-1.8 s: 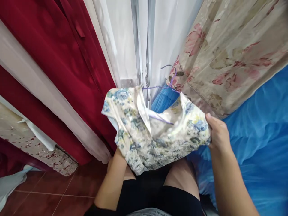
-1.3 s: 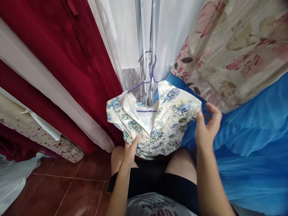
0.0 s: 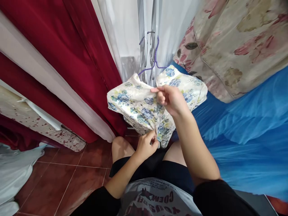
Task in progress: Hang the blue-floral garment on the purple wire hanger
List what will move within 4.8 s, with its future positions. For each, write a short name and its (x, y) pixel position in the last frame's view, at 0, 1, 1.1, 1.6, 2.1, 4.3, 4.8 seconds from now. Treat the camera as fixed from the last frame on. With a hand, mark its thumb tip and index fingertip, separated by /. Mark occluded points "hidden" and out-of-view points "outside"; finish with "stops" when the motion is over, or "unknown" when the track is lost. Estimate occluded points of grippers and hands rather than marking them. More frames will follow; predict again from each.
blue-floral garment: (155, 107) (159, 105) (159, 105) (160, 130) (180, 125) hidden hidden
purple wire hanger: (155, 75) (151, 79) (148, 78) (151, 80) (151, 80) hidden hidden
left hand: (154, 140)/(156, 141) (116, 97)/(115, 100) (122, 103)/(122, 105) (163, 117)/(166, 118) (151, 131)/(142, 134) unknown
right hand: (159, 86)/(153, 91) (153, 116)/(150, 121) (157, 115)/(153, 120) (160, 124)/(155, 128) (202, 105)/(203, 102) (173, 140)/(166, 142) (164, 137)/(158, 141)

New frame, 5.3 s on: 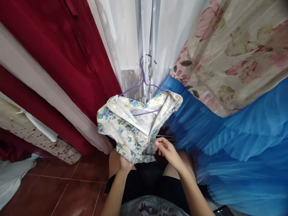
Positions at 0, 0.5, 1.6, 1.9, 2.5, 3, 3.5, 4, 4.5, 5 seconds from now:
blue-floral garment: (137, 127) (141, 124) (151, 115) (149, 114) (146, 119) (145, 116) (153, 124) (155, 141) (170, 133) (154, 122)
left hand: (127, 143)/(136, 136) (136, 140)/(133, 133) (152, 145)/(154, 143) (151, 143)/(152, 144) (141, 113)/(141, 104) (107, 92)/(109, 93) (128, 115)/(130, 116) (159, 122)/(159, 124) (156, 140)/(156, 140) (133, 127)/(132, 132)
right hand: (155, 142)/(154, 143) (147, 142)/(148, 146) (153, 141)/(151, 145) (152, 122)/(149, 128) (150, 103)/(147, 111) (145, 118)/(145, 125) (163, 128)/(159, 133) (157, 135)/(156, 140) (185, 115)/(187, 116) (161, 95)/(161, 95)

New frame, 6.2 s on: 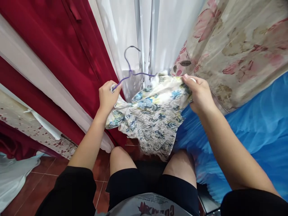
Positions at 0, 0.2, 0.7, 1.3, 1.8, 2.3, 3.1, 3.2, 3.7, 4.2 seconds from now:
blue-floral garment: (153, 114) (141, 131) (116, 152) (148, 118) (150, 120) (150, 121) (151, 120) (152, 119) (155, 114) (154, 114)
purple wire hanger: (133, 81) (110, 98) (125, 117) (151, 87) (154, 95) (153, 94) (152, 94) (152, 93) (151, 93) (152, 86)
left hand: (121, 85)/(118, 90) (111, 83)/(114, 93) (151, 92)/(151, 107) (116, 116)/(127, 112) (140, 134)/(139, 130) (141, 135)/(139, 130) (138, 134)/(132, 128) (134, 134)/(125, 128) (152, 136)/(152, 138) (160, 144)/(160, 145)
right hand: (185, 75)/(178, 84) (159, 119)/(154, 120) (169, 113)/(167, 117) (199, 96)/(195, 101) (176, 129)/(174, 132) (152, 132)/(152, 139) (153, 134)/(155, 141) (154, 136)/(156, 142) (151, 130)/(154, 135) (160, 94)/(158, 100)

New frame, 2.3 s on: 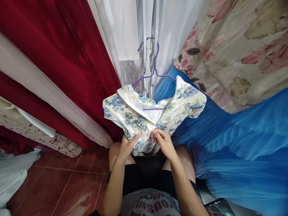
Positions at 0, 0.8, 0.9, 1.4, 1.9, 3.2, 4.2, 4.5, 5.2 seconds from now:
blue-floral garment: (151, 119) (152, 117) (153, 116) (156, 111) (155, 111) (168, 106) (155, 146) (163, 134) (147, 115)
purple wire hanger: (155, 88) (154, 88) (153, 87) (153, 87) (155, 78) (157, 80) (156, 82) (156, 82) (155, 85)
left hand: (141, 134)/(139, 128) (137, 132)/(131, 125) (133, 132)/(123, 126) (153, 135)/(153, 137) (161, 142)/(161, 143) (131, 113)/(130, 114) (157, 130)/(160, 127) (131, 130)/(128, 130) (128, 87)/(127, 86)
right hand: (153, 130)/(153, 138) (154, 133)/(157, 140) (155, 135)/(157, 142) (152, 129)/(155, 135) (164, 88)/(162, 95) (172, 118)/(170, 122) (163, 135)/(158, 139) (177, 119)/(178, 116) (173, 109)/(166, 102)

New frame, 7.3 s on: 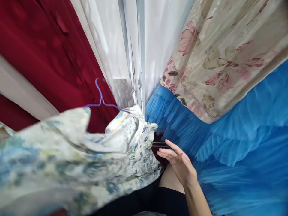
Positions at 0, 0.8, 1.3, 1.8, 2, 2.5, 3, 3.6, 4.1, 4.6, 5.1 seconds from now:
blue-floral garment: hidden hidden (126, 131) (131, 127) (132, 127) (136, 126) (129, 124) (133, 123) (129, 119) (142, 142) (150, 155)
right hand: (181, 153)/(166, 142) (166, 146)/(165, 138) (136, 141)/(139, 146) (144, 145)/(146, 152) (143, 148)/(143, 154) (138, 125)/(137, 129) (136, 106)/(135, 110) (137, 112)/(137, 115) (132, 130)/(135, 134) (147, 144)/(147, 143) (155, 141)/(154, 150)

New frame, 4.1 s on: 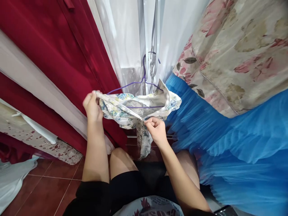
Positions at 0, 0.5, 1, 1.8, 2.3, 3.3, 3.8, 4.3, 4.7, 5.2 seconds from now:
blue-floral garment: (140, 111) (154, 134) (163, 148) (159, 126) (142, 121) (154, 119) (120, 164) (152, 118) (153, 125) (152, 125)
purple wire hanger: (143, 91) (144, 91) (144, 91) (144, 91) (142, 90) (114, 86) (128, 130) (162, 84) (154, 95) (155, 95)
left hand: (97, 93)/(98, 94) (131, 124)/(133, 125) (166, 136)/(167, 129) (132, 132)/(127, 136) unknown
right hand: (145, 122)/(147, 126) (158, 137)/(158, 135) (168, 134)/(166, 142) (170, 89)/(175, 97) (164, 100)/(162, 104) (186, 88)/(171, 100) (169, 121)/(166, 126) (213, 99)/(207, 105) (203, 122)/(208, 119) (156, 136)/(156, 145)

